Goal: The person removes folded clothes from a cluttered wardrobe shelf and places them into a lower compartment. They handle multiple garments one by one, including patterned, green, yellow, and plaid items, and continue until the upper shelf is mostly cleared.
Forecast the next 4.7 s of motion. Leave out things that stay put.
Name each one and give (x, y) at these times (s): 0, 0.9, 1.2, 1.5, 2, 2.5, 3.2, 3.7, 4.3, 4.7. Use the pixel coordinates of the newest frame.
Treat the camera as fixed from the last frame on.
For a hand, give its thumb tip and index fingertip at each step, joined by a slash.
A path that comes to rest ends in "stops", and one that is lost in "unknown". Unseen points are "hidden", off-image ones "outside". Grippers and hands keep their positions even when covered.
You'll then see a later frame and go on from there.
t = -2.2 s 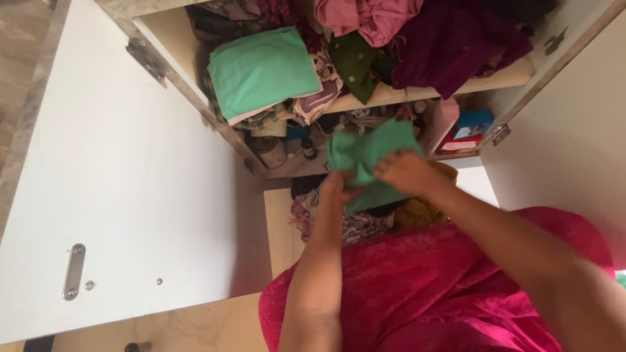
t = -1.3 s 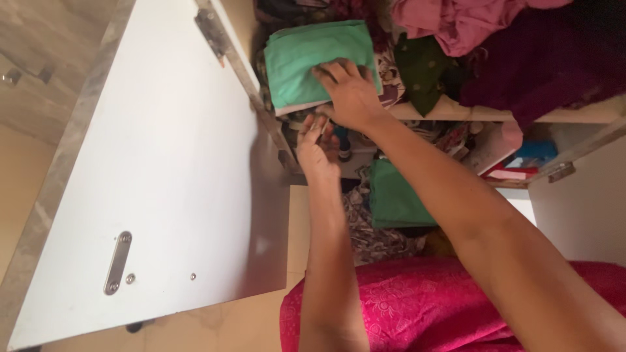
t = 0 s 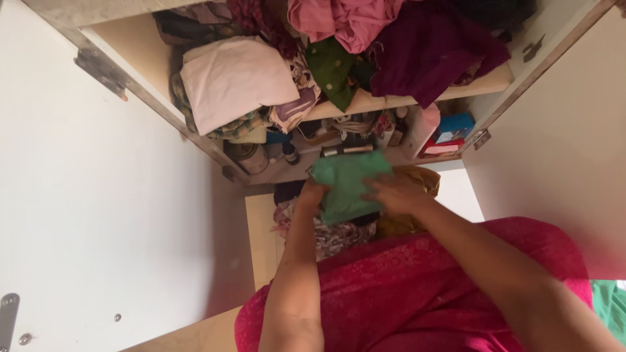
folded mint green cloth: (352, 184) (333, 214) stops
folded white cloth: (237, 80) (225, 85) (221, 99) (269, 117) (348, 135) (339, 184) (298, 197) stops
green and yellow plaid garment: (235, 128) (235, 128) (235, 128) (235, 128) (235, 128) (235, 128) (208, 86) (181, 54) (314, 149) (341, 180)
left hand: (332, 185)/(324, 177) (218, 145)/(213, 140) (199, 147)/(218, 131) (250, 139)/(221, 127) (327, 165)/(323, 144) (302, 182)/(299, 174) (223, 151)/(219, 144) (216, 147)/(216, 137) (288, 149)/(285, 131) (315, 196)/(298, 181)
right hand: (386, 208)/(356, 195) (248, 97)/(227, 87) (239, 96)/(219, 90) (307, 137)/(280, 131) (384, 147)/(363, 143) (374, 201)/(362, 190) (208, 109)/(218, 96) (202, 66)/(191, 56) (351, 176)/(353, 170) (379, 221)/(361, 217)

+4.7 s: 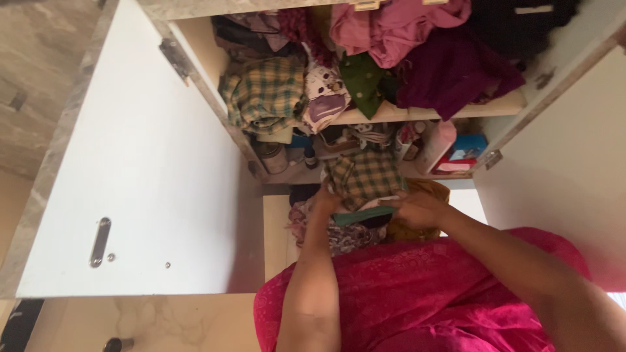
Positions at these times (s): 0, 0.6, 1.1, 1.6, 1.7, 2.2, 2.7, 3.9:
green and yellow plaid garment: (366, 178) (345, 171) (345, 171) (345, 171) (345, 171) (345, 171) (345, 171) hidden
green and yellow plaid garment: (264, 93) (264, 93) (246, 85) (249, 85) (252, 84) (254, 86) (295, 100) (409, 150)
left hand: (340, 189)/(325, 174) (280, 136)/(276, 132) (271, 138)/(269, 133) (271, 139)/(267, 134) (273, 139)/(268, 134) (272, 140)/(269, 135) (252, 126)/(273, 102) (330, 155)/(346, 154)
right hand: (401, 215)/(384, 210) (276, 115)/(260, 85) (252, 101)/(254, 91) (253, 123)/(243, 88) (261, 129)/(248, 92) (259, 88)/(256, 73) (331, 106)/(320, 84) (449, 99)/(460, 90)

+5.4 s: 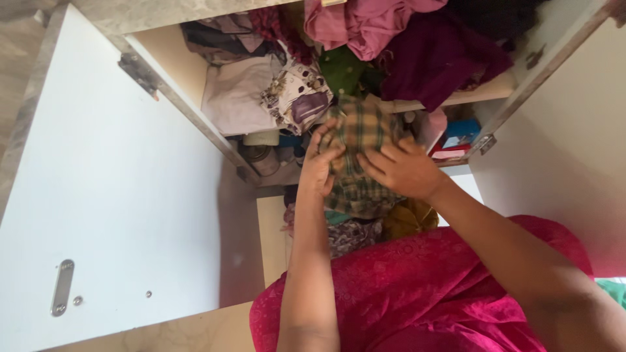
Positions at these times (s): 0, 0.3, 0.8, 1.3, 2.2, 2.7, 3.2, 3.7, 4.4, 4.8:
green and yellow plaid garment: (362, 154) (358, 176) (340, 175) stops
white and purple patterned garment: (298, 98) (298, 98) (298, 98) (275, 86) (287, 100) (287, 120) (306, 96) (281, 172) (264, 181) (279, 168)
left hand: (342, 148)/(335, 122) (346, 184)/(342, 167) (310, 157)/(309, 151) (304, 150)/(307, 147) (298, 139)/(253, 114) (287, 131)/(287, 121) (269, 138)/(254, 110) (278, 169)/(268, 154) (271, 191)/(257, 189) (274, 166)/(266, 157)
right hand: (380, 171)/(364, 158) (368, 221)/(355, 193) (297, 128)/(271, 115) (284, 85)/(279, 78) (303, 108)/(293, 98) (300, 163)/(275, 117) (316, 116)/(318, 89) (282, 147)/(286, 138) (324, 118)/(312, 98) (326, 120)/(313, 100)

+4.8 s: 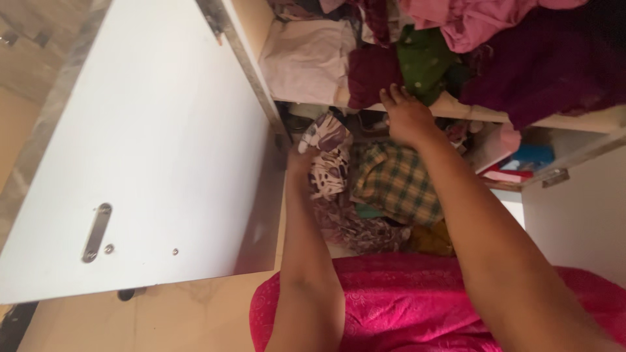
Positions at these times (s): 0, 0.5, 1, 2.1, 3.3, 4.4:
white and purple patterned garment: (328, 156) (439, 167) (425, 180) (465, 202) stops
folded maroon cloth: (374, 75) (374, 75) (374, 75) (393, 76) (415, 205) (412, 194)
left hand: (317, 149)/(310, 138) (405, 154)/(402, 127) (418, 184)/(415, 159) (408, 82)/(371, 87) (413, 205)/(395, 181) (297, 68)/(292, 66)
right hand: (391, 116)/(383, 89) (492, 136)/(477, 135) (438, 205)/(434, 171) (477, 234)/(457, 204) (483, 219)/(480, 180) (464, 221)/(442, 183)

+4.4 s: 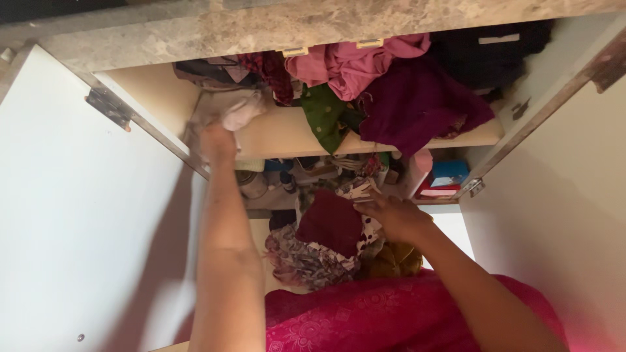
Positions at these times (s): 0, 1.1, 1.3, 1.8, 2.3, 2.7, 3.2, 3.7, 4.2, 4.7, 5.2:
folded pale pinkish-white garment: (230, 112) (348, 217) (347, 218) (346, 209) (347, 211) (334, 211) stops
crumpled pink garment: (352, 65) (352, 65) (352, 65) (352, 65) (352, 65) (354, 58) (340, 62) (298, 75) (243, 185) (207, 267) (245, 238)
left hand: (222, 126)/(218, 124) (368, 228)/(350, 197) (365, 226)/(351, 197) (357, 219)/(340, 191) (328, 184)/(323, 174) (336, 72)/(330, 47) (389, 60)/(380, 27) (258, 57)/(244, 37) (206, 193)/(201, 183) (195, 236)/(189, 239) (248, 217)/(241, 205)
right hand: (378, 238)/(355, 207) (370, 209)/(378, 184) (362, 235)/(352, 197) (367, 251)/(356, 213) (369, 251)/(361, 212) (376, 245)/(370, 212) (385, 235)/(380, 204) (388, 228)/(381, 194) (266, 176)/(273, 154) (234, 201)/(232, 204) (270, 150)/(276, 153)

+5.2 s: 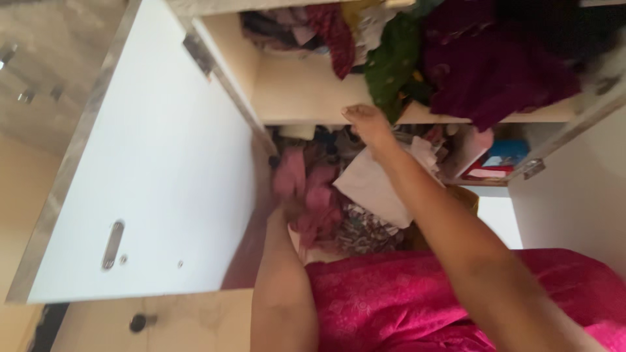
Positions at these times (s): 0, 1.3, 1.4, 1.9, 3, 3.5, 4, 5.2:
crumpled pink garment: (308, 196) (313, 223) stops
dark purple garment: (497, 73) (495, 80) (499, 82) (321, 135) (306, 201) (306, 201) hidden hidden
green dotted garment: (393, 66) (393, 66) (393, 66) (393, 66) (332, 89) (287, 131) (300, 177) (309, 185)
coral orange cloth: hidden hidden hidden (449, 53) (449, 53) (449, 53) (449, 53) (430, 58)
left hand: (304, 179)/(296, 168) (367, 147)/(341, 110) (365, 146)/(342, 110) (276, 134)/(281, 125) (311, 150)/(301, 141) (289, 160)/(271, 127) (276, 159)/(257, 138) (307, 147)/(297, 139)
right hand: (343, 110)/(345, 115) (452, 93)/(473, 51) (468, 84)/(479, 52) (334, 156)/(344, 126) (358, 106)/(371, 81) (316, 134)/(295, 104) (291, 200)/(279, 168) (427, 75)/(465, 52)

